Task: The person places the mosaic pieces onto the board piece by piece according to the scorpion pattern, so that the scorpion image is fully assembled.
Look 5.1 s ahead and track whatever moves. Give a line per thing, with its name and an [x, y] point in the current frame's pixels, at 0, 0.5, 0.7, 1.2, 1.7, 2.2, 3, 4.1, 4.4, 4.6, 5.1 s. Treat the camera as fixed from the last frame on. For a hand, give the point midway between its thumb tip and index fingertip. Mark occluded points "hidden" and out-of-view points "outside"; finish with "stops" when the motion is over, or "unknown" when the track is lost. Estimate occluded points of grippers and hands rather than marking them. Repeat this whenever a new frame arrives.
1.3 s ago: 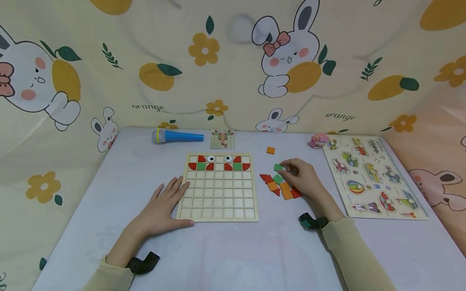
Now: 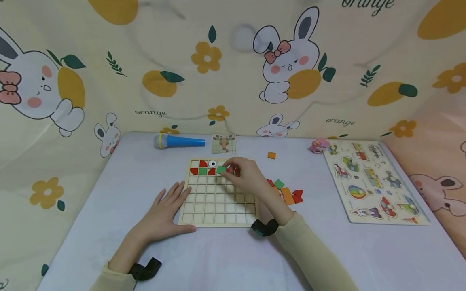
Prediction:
green square tile: [221, 170] [213, 183] [212, 184] [211, 182] stops
red quarter-circle tile: [298, 193] [298, 193] [298, 193] [298, 193] [298, 193] [298, 193] [298, 193] [298, 193] [297, 192] [297, 192] [298, 182]
right hand: [228, 171] [217, 184] [216, 184] [216, 182] [215, 181] [216, 182] [241, 165] [302, 191] [301, 194] [300, 192] [302, 183]

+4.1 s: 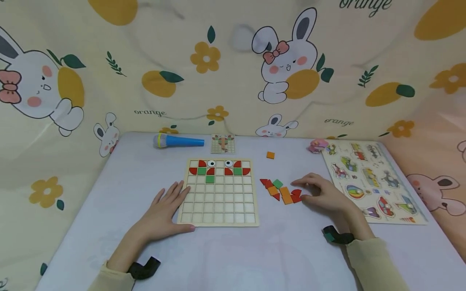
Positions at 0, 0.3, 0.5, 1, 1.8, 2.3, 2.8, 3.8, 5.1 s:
red quarter-circle tile: [296, 192] [296, 192] [295, 191] [296, 182] [297, 178] [296, 179] [295, 178] [250, 187] [212, 171]
right hand: [301, 191] [299, 193] [299, 191] [300, 183] [304, 179] [301, 179] [301, 178] [256, 186] [218, 172]

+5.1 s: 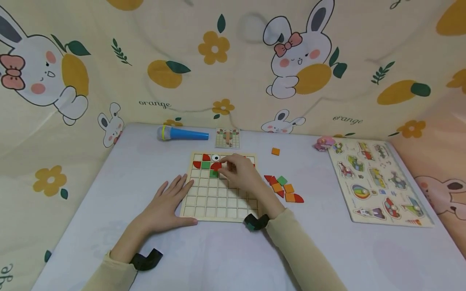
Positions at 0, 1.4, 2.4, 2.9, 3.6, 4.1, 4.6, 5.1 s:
red quarter-circle tile: [216, 167] [237, 169] [235, 174] [214, 183] stops
right hand: [223, 168] [243, 170] [240, 174] [221, 182] [218, 183] stops

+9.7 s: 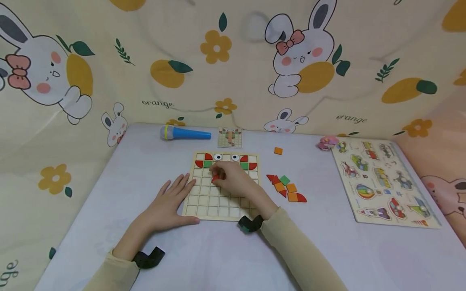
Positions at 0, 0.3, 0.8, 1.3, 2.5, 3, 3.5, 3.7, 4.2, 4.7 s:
right hand: [215, 177] [217, 181] [218, 184] [221, 178] [218, 182] [221, 182] [247, 162] [279, 160] [293, 174] [288, 181]

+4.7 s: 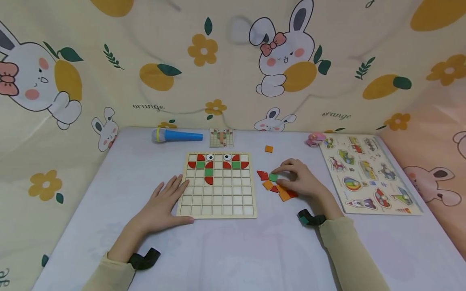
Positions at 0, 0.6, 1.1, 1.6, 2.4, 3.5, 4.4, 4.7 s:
green square tile: [274, 177] [280, 172] [279, 171] [280, 174] [236, 168] [227, 172] stops
red quarter-circle tile: [265, 176] [269, 171] stops
right hand: [279, 178] [271, 171] [276, 169] [282, 176] [239, 169] [232, 170] [235, 168] [264, 151]

